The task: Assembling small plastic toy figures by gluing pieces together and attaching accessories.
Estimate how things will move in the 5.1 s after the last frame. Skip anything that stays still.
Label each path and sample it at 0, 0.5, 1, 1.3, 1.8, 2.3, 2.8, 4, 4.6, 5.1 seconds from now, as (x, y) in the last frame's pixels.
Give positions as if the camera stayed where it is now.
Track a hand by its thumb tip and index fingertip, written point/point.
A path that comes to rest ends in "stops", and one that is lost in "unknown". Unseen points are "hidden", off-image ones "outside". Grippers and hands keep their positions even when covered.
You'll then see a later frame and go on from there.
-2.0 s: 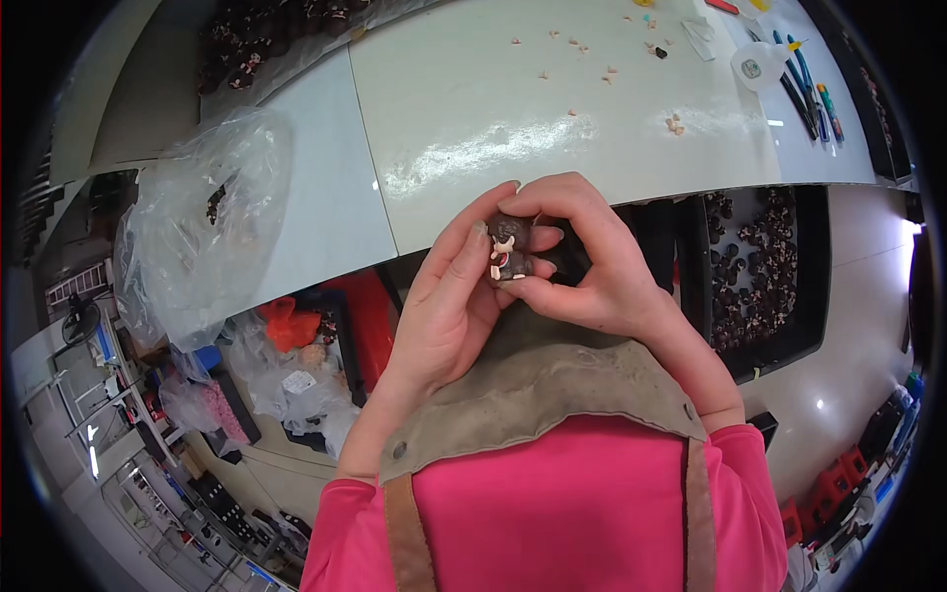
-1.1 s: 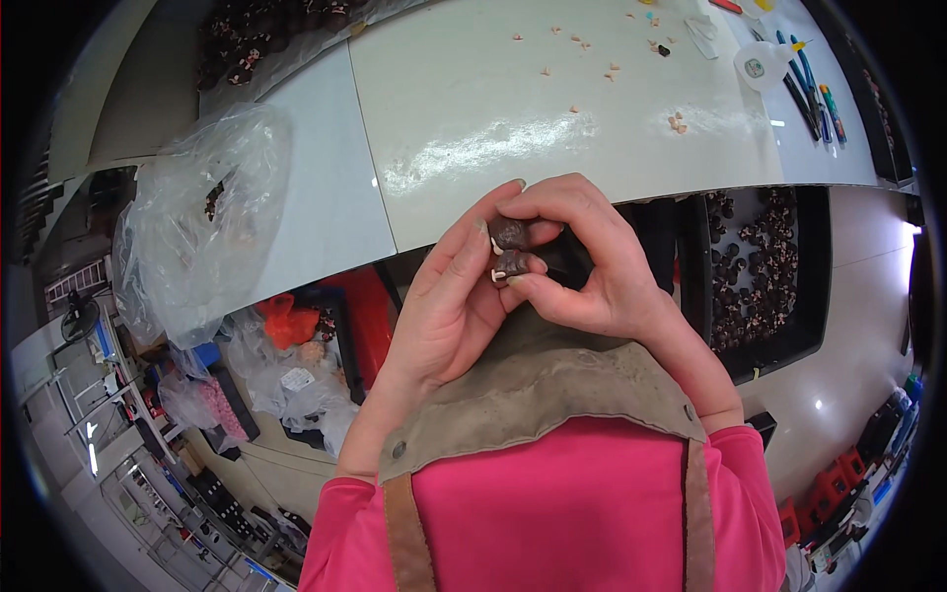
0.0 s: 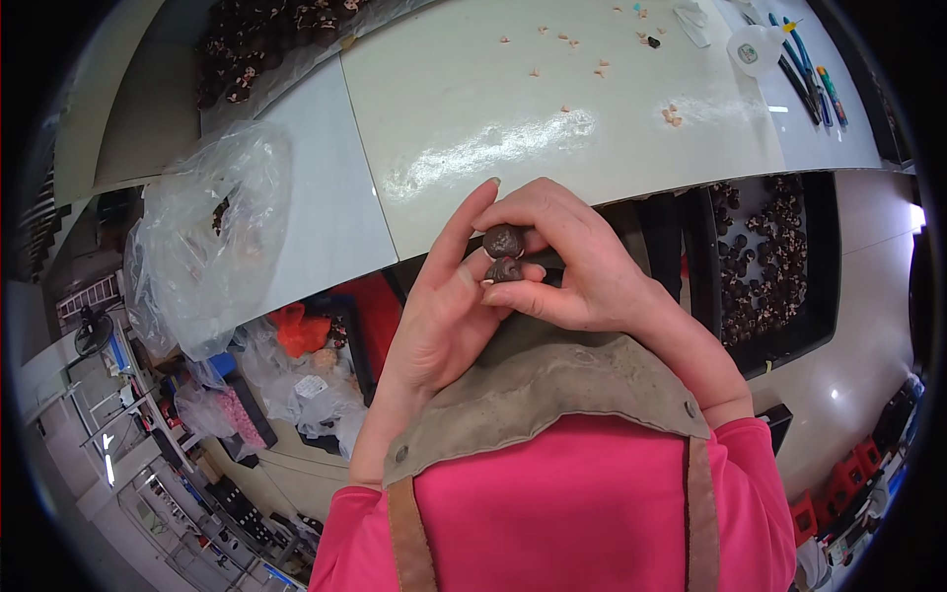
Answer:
dark brown toy figure: (503, 253) (490, 243) (473, 236) (473, 224) (482, 222) (485, 228) (485, 228) (499, 218) stops
left hand: (464, 270)/(484, 186) (475, 264)/(477, 185) (413, 224)/(472, 180) (418, 208)/(474, 172) (436, 196)/(485, 177) (437, 196)/(496, 182) (432, 204)/(500, 184) (480, 239)/(466, 171) (486, 246)/(460, 170) (494, 251)/(463, 175)
right hand: (496, 297)/(483, 222) (487, 286)/(474, 213) (484, 265)/(463, 203) (481, 247)/(479, 194) (483, 244)/(486, 204) (482, 253)/(502, 204) (481, 261)/(502, 208) (517, 210)/(490, 183) (523, 207)/(493, 181) (525, 210)/(490, 185)

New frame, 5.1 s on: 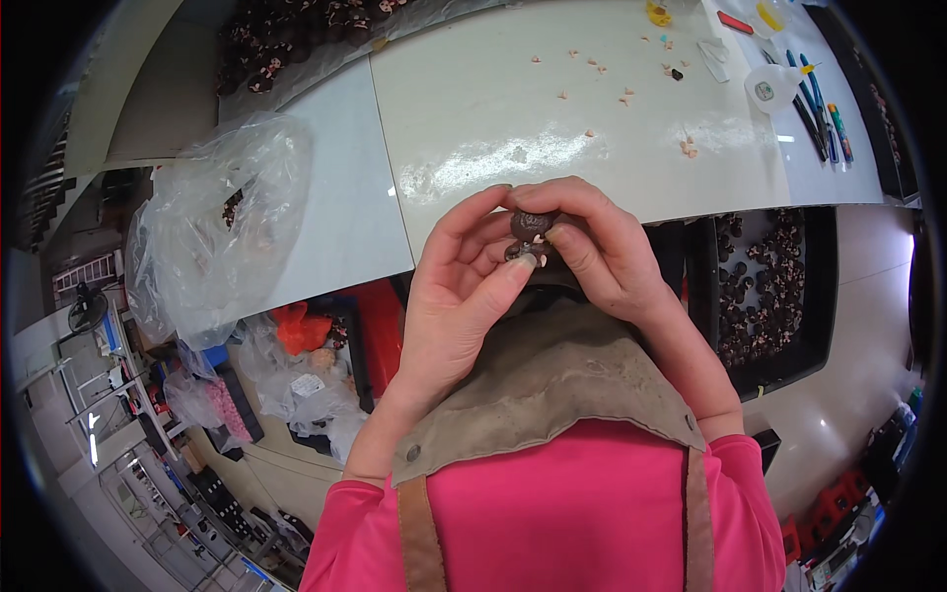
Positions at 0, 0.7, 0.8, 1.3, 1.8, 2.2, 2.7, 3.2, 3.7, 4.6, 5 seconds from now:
dark brown toy figure: (530, 238) (513, 238) (514, 239) (512, 243) (529, 240) (532, 257) (525, 276) (531, 286) (535, 298) stops
white glue bottle with yellow nozzle: (772, 87) (772, 87) (772, 87) (772, 87) (772, 87) (772, 87) (804, 111) (727, 293) (669, 312) (660, 316) (659, 322)
left hand: (523, 265)/(496, 188) (495, 257)/(506, 202) (498, 255)/(510, 205) (496, 257)/(510, 207) (544, 257)/(542, 187) (543, 291)/(542, 213) (550, 318)/(530, 233) (558, 335)/(542, 242) (560, 352)/(545, 260) (562, 353)/(550, 269) (561, 352)/(549, 270)
right hand: (554, 228)/(524, 201) (534, 251)/(523, 207) (533, 252)/(525, 209) (531, 256)/(526, 215) (559, 243)/(545, 211) (805, 123)/(831, 119) (789, 106)/(782, 93) (695, 343)/(738, 254) (649, 367)/(682, 284) (637, 365)/(671, 295) (634, 366)/(671, 304)

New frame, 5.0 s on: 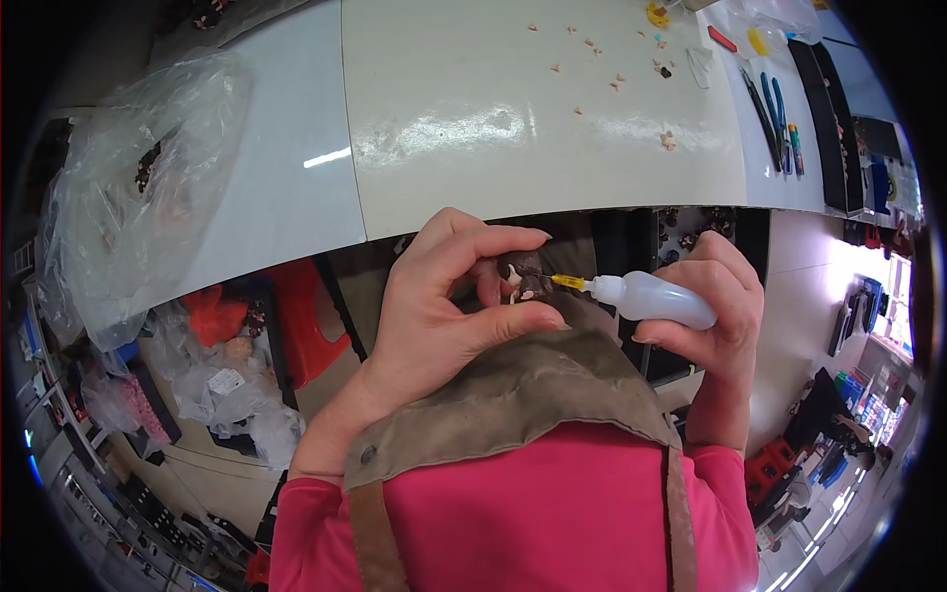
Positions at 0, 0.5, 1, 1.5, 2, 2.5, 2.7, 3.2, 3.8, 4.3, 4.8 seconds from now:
dark brown toy figure: (524, 277) (516, 272) (513, 262) (522, 245) (510, 210) (557, 188) (556, 163) (605, 138) (609, 128) (606, 145) (617, 158)
white glue bottle with yellow nozzle: (654, 300) (652, 304) (646, 306) (635, 311) (691, 263) (750, 70) (732, 74) stops
left hand: (549, 331)/(538, 241) (547, 321)/(532, 234) (546, 318)/(523, 219) (539, 283)/(501, 188) (497, 225)/(496, 170) (521, 116)/(563, 137) (542, 91)/(555, 107) (614, 66)/(587, 85) (603, 73)/(618, 132) (598, 92)/(608, 147) (620, 103)/(612, 166)
right hand: (624, 344)/(664, 283) (618, 342)/(663, 288) (614, 341)/(663, 284) (609, 331)/(667, 296) (677, 291)/(694, 242) (731, 68)/(748, 60) (764, 105)/(798, 104) (579, 166)/(637, 120) (589, 155)/(638, 117) (586, 177)/(636, 139) (596, 186)/(647, 149)

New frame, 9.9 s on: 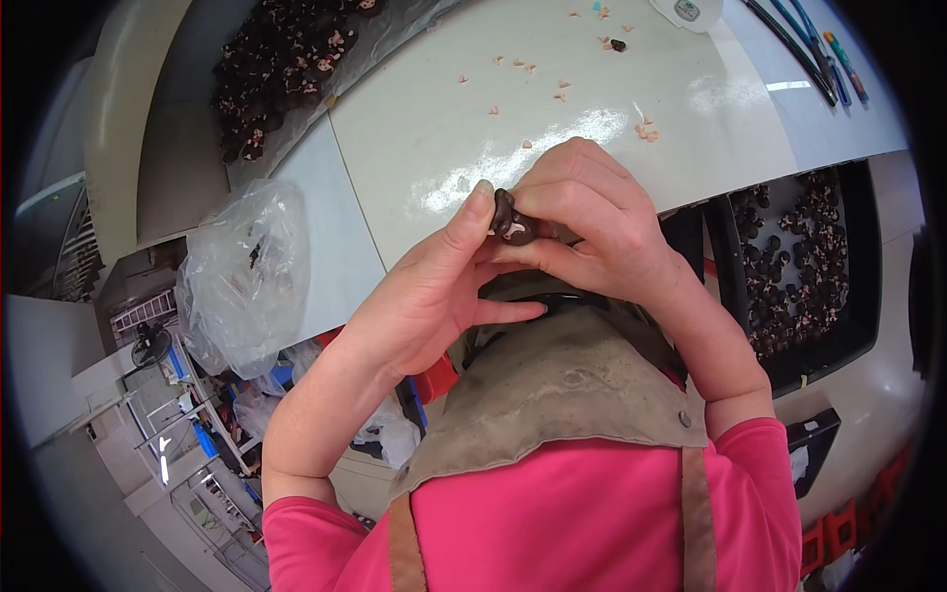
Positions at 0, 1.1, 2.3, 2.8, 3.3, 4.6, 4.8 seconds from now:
dark brown toy figure: (512, 221) (513, 222) (503, 222) (503, 221) (503, 223) (493, 247) (492, 247)
left hand: (471, 177)/(538, 211) (481, 172)/(538, 209) (465, 185)/(525, 207) (471, 179)/(527, 206) (467, 181)/(526, 207) (522, 276)/(486, 219) (525, 275)/(491, 222)

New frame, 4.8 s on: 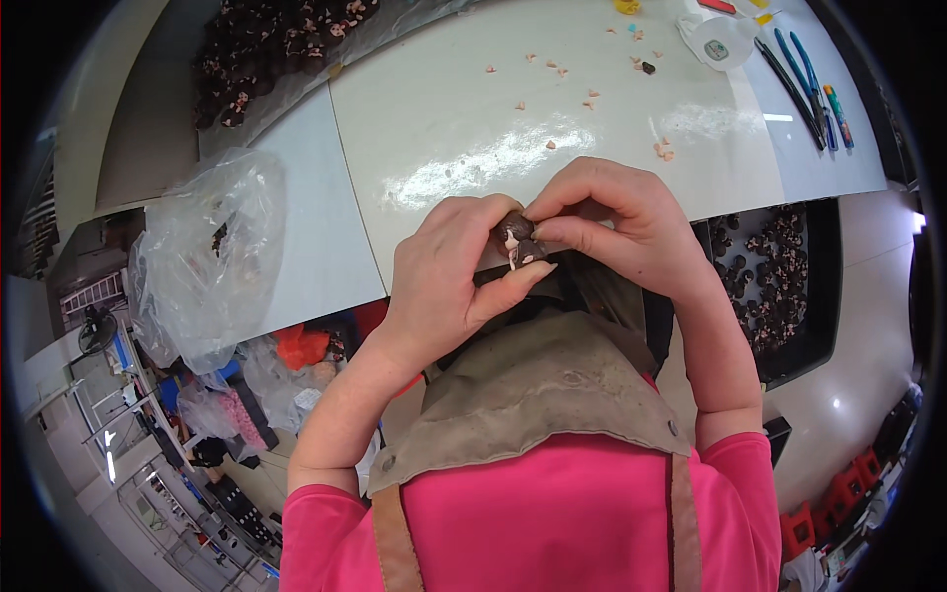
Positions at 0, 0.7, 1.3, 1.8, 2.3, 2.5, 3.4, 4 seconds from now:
dark brown toy figure: (518, 240) (523, 247) (522, 248) (524, 250) (524, 253) (525, 249) (522, 256) (471, 223)
left hand: (551, 271)/(518, 213) (547, 274)/(522, 221) (544, 277)/(518, 217) (547, 274)/(522, 222) (547, 277)/(522, 225) (549, 277)/(523, 223) (539, 272)/(514, 221) (497, 249)/(455, 192)
right hand: (552, 231)/(541, 215) (549, 237)/(550, 227) (551, 236)/(551, 227) (550, 240)/(551, 227) (548, 241)/(550, 230) (551, 238)/(550, 229) (546, 247)/(542, 235) outside

